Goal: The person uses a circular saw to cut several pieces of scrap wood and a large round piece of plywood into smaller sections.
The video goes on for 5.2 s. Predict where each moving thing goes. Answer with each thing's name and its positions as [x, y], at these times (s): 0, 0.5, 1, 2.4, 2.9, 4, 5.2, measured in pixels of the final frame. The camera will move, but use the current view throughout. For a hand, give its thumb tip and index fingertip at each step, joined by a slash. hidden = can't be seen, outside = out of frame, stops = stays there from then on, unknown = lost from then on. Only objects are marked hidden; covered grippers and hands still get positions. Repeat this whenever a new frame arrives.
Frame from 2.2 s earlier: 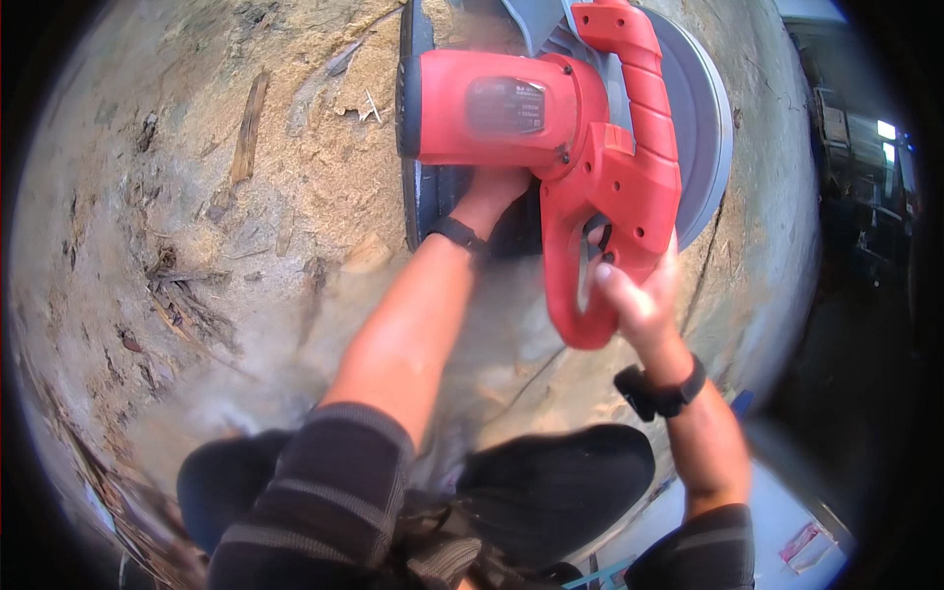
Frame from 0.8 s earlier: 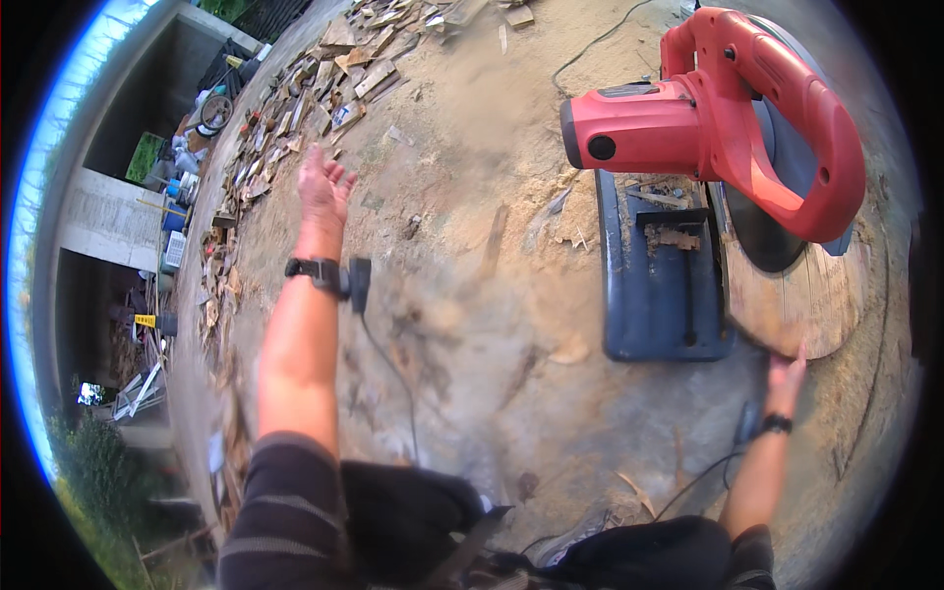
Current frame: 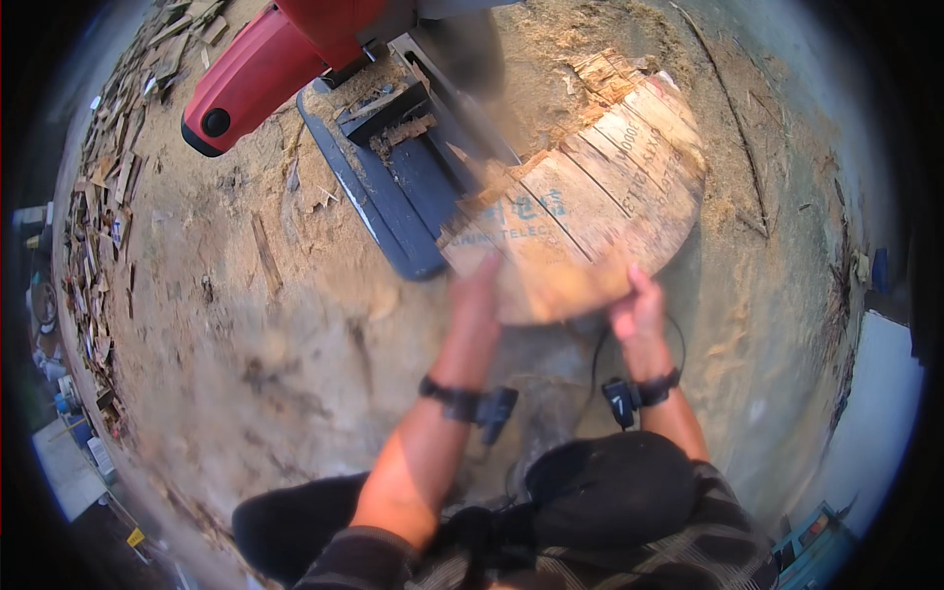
large half-round wooden board: [583, 214] [556, 235] [534, 252] [818, 262] [770, 275] [430, 286] [404, 250]
left hand: [492, 249]/[495, 244] [462, 284]/[464, 270] [460, 295]/[461, 283] [444, 316]/[449, 287] [486, 300]/[491, 265] [286, 307]/[275, 311] [301, 303]/[313, 313]
right hand: [634, 260]/[620, 244] [618, 275]/[594, 264] [614, 285]/[585, 272] [809, 372]/[820, 350] [790, 426]/[801, 399] [707, 299]/[712, 262] [724, 228]/[722, 106]

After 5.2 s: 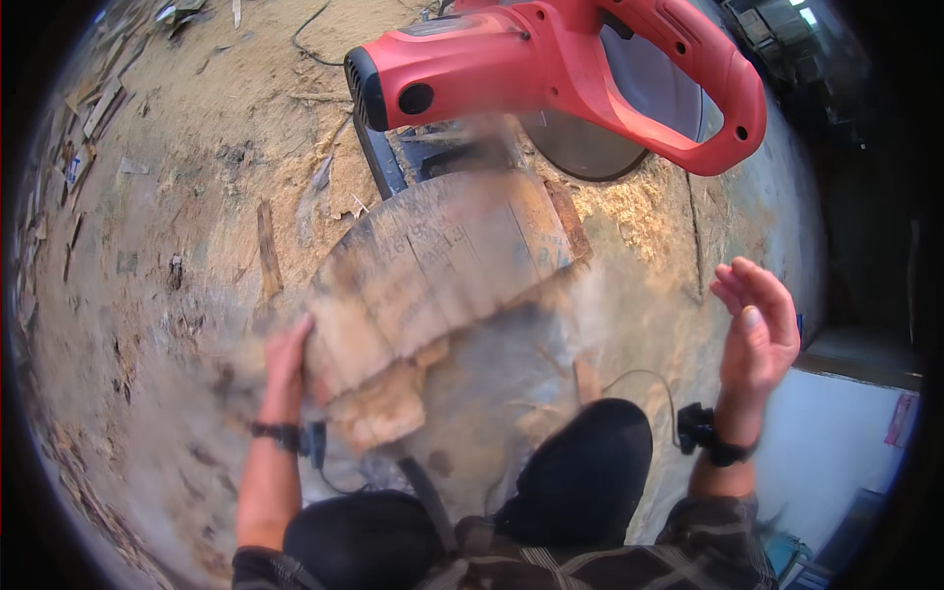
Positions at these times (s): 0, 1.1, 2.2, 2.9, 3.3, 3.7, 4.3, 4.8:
red chop saw: [553, 66] [549, 91] [560, 102] [549, 138] [542, 151] [543, 150] [556, 104] [549, 105]
large half-round wooden board: [435, 280] [456, 277] [445, 274] [441, 277] [439, 281] [431, 274] [452, 281] [470, 277]
left hand: [307, 314]/[312, 326] [338, 317]/[338, 320] [338, 314]/[325, 314] [337, 307]/[325, 312] [340, 307]/[328, 308] [342, 304]/[326, 309] [365, 309]/[343, 307] [402, 291]/[380, 292]
right hand: [749, 308]/[753, 263] [636, 80]/[606, 79] [625, 60]/[596, 75] [612, 140]/[604, 141] [604, 162]/[597, 158] [593, 191]/[587, 162] [624, 76]/[609, 90] [622, 82]/[607, 96]

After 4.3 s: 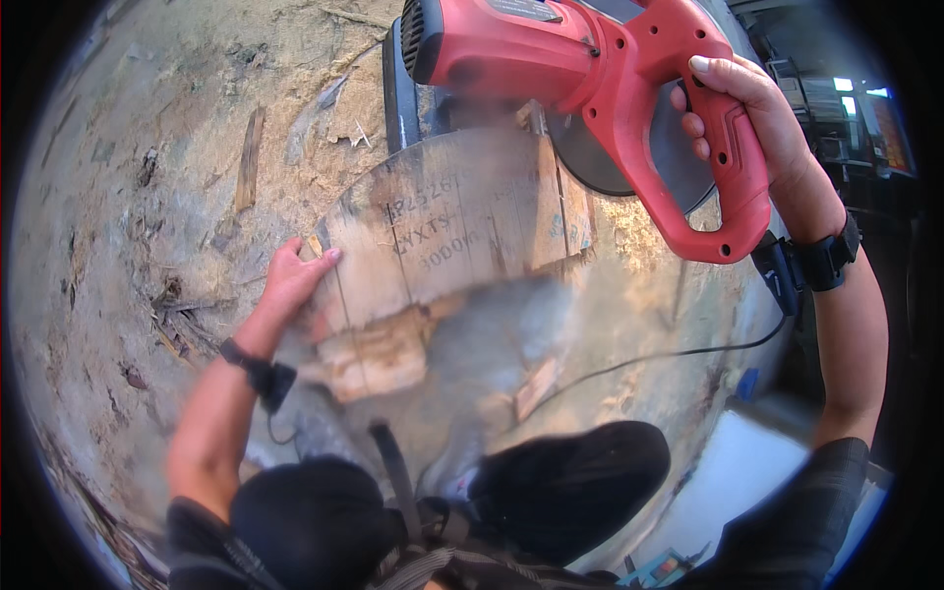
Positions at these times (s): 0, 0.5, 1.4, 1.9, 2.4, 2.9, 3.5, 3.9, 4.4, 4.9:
red chop saw: [608, 71] [600, 68] [579, 103] [567, 118] [600, 72] [600, 71] [591, 87] [581, 99] [571, 111] [582, 101]
large half-round wooden board: [435, 236] [455, 237] [452, 234] [445, 237] [452, 234] [489, 230] [484, 235] [481, 239] [475, 238] [473, 239]
left hand: [335, 245]/[312, 240] [380, 234]/[355, 232] [371, 224]/[350, 225] [373, 224]/[351, 222] [374, 254]/[364, 237] [427, 236]/[425, 229] [421, 240]/[419, 227] [424, 242]/[416, 230] [423, 241]/[417, 227] [399, 252]/[396, 243]
right hand: [694, 58]/[672, 68] [691, 63]/[669, 73] [656, 127]/[646, 129] [617, 176]/[617, 146] [692, 62]/[668, 68] [690, 53]/[666, 65] [676, 95]/[661, 99] [659, 119]/[650, 129] [636, 151]/[628, 140] [653, 120]/[639, 118]

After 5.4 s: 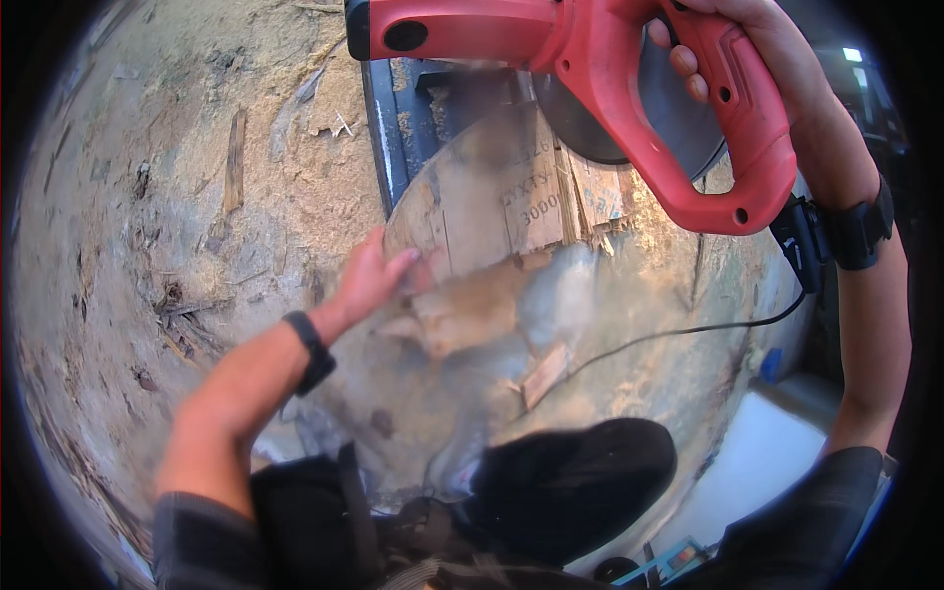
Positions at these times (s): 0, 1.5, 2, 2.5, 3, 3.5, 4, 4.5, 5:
red chop saw: [583, 32] [553, 66] [543, 84] [564, 42] [558, 25] [558, 43] [548, 63] [541, 80] [539, 96]
large half-round wooden board: [479, 221] [507, 224] [499, 218] [507, 219] [550, 207] [557, 206] [549, 213] [539, 214] [529, 228]
left hand: [413, 252]/[397, 235] [462, 214]/[435, 218] [460, 212]/[436, 215] [463, 214]/[447, 212] [504, 212]/[494, 203] [513, 205]/[498, 195] [509, 202]/[495, 195] [511, 197]/[502, 200] [519, 203]/[508, 198]
right hand: outside [641, 74]/[633, 82] [607, 127]/[603, 105] [662, 10]/[634, 22] outside/[638, 7] [659, 42]/[643, 56] [639, 82]/[626, 84] [625, 120]/[614, 96] [589, 158]/[591, 117]

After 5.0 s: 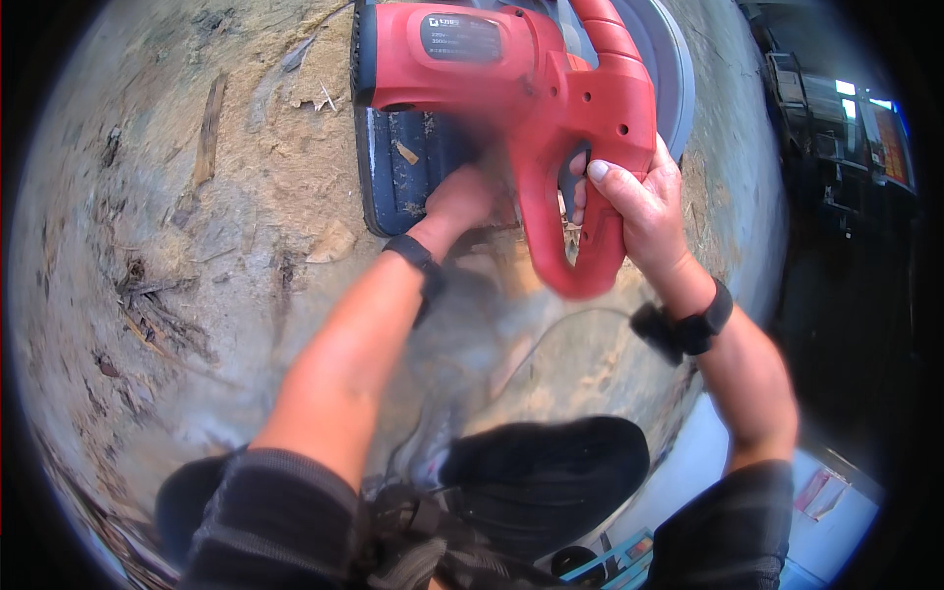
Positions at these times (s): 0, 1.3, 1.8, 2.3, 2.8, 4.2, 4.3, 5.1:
red chop saw: [553, 96] outside stops
large half-round wooden board: [509, 221] [457, 271] [363, 316] hidden hidden hidden hidden hidden
narrow cut wood plank: hidden [504, 228] [478, 258] [500, 302] [419, 333] hidden hidden hidden
cut plank stamped 3000: [589, 189] [589, 189] [589, 189] [589, 189] [589, 189] [567, 163] [575, 167] [523, 303]
left hand: [502, 196]/[491, 189] [445, 239]/[450, 243] [386, 274]/[391, 254] unknown
right hand: [596, 164]/[600, 124] [483, 277]/[534, 238] [484, 314]/[483, 284] [515, 358]/[503, 333] [473, 386]/[450, 359] [563, 197]/[596, 195] [559, 190]/[598, 186] [546, 342]/[530, 316]

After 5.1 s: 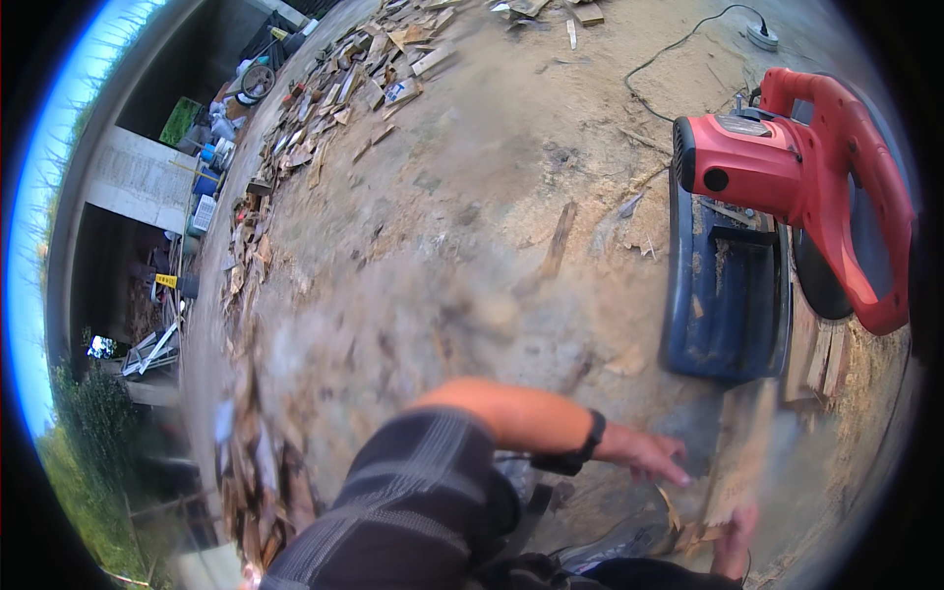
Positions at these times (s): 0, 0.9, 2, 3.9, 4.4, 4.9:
thin cut wood strip: [819, 358] [819, 358] [766, 451] hidden hidden hidden
wide wood offcut with blue lettering: [798, 361] [798, 361] [798, 361] [805, 355] [802, 353] [808, 378]
left hand: [684, 476]/[677, 468] [405, 206]/[424, 219] [672, 444]/[669, 428] [525, 314]/[525, 312] [576, 374]/[578, 365] [632, 417]/[635, 407]
right hand: [743, 507]/[743, 481] [784, 419]/[791, 411] [750, 519]/[753, 478] [815, 387]/[841, 397] [808, 388]/[822, 392] [794, 422]/[802, 426]

